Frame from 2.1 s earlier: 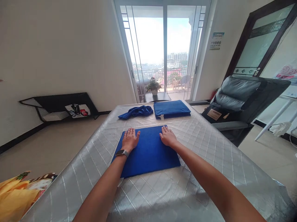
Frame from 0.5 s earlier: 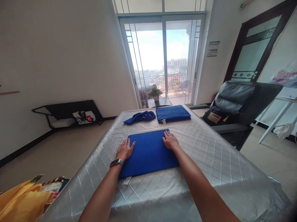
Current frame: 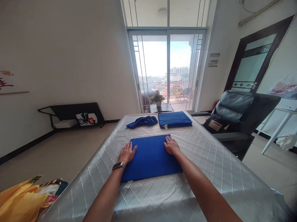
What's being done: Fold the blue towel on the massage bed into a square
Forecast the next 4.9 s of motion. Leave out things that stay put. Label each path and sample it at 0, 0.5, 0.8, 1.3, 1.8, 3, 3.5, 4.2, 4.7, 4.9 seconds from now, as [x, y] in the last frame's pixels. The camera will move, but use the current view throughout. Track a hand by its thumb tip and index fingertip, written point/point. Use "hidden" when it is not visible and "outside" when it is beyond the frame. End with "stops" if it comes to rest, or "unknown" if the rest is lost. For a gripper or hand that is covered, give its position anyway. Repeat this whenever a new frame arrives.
left hand: [136, 146]/[131, 143] [167, 146]/[165, 140] [167, 151]/[165, 144] [138, 159]/[133, 152] [137, 161]/[136, 155] [132, 171]/[131, 161] [134, 172]/[131, 161] [168, 152]/[165, 146] [159, 149]/[155, 144] [148, 148]/[143, 143]
right hand: [165, 142]/[166, 137] [167, 151]/[167, 143] [168, 150]/[168, 143] [167, 149]/[168, 142] [168, 159]/[170, 150] [168, 160]/[170, 151] [165, 151]/[167, 144] [167, 150]/[168, 143] stops

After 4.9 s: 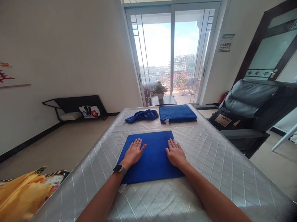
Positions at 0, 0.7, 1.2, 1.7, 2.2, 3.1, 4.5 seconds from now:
left hand: [146, 146]/[141, 140] [135, 145]/[129, 141] [132, 145]/[128, 140] [169, 139]/[166, 134] [144, 137]/[141, 134] [140, 138]/[135, 134] [137, 143]/[131, 138]
right hand: [166, 148]/[169, 141] [164, 138]/[166, 133] [165, 137]/[168, 131] [166, 138]/[167, 132] [166, 137]/[168, 131] [163, 141]/[167, 135] [165, 142]/[167, 135]

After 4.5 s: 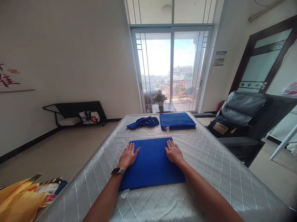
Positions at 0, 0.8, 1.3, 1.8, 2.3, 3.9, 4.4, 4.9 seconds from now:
left hand: [139, 149]/[133, 144] [139, 148]/[134, 143] [171, 158]/[169, 150] [135, 166]/[133, 157] [136, 167]/[132, 157] unknown
right hand: [166, 148]/[168, 141] [167, 156]/[169, 148] [168, 157]/[169, 148] [167, 155]/[169, 148] [168, 163]/[169, 153] [171, 174]/[173, 162] stops

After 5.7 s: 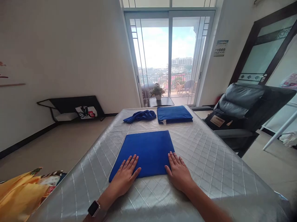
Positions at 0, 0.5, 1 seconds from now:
left hand: [140, 169]/[139, 157] [132, 174]/[129, 160] [131, 174]/[125, 160]
right hand: [166, 165]/[168, 154] [165, 164]/[168, 154] [161, 148]/[165, 140]

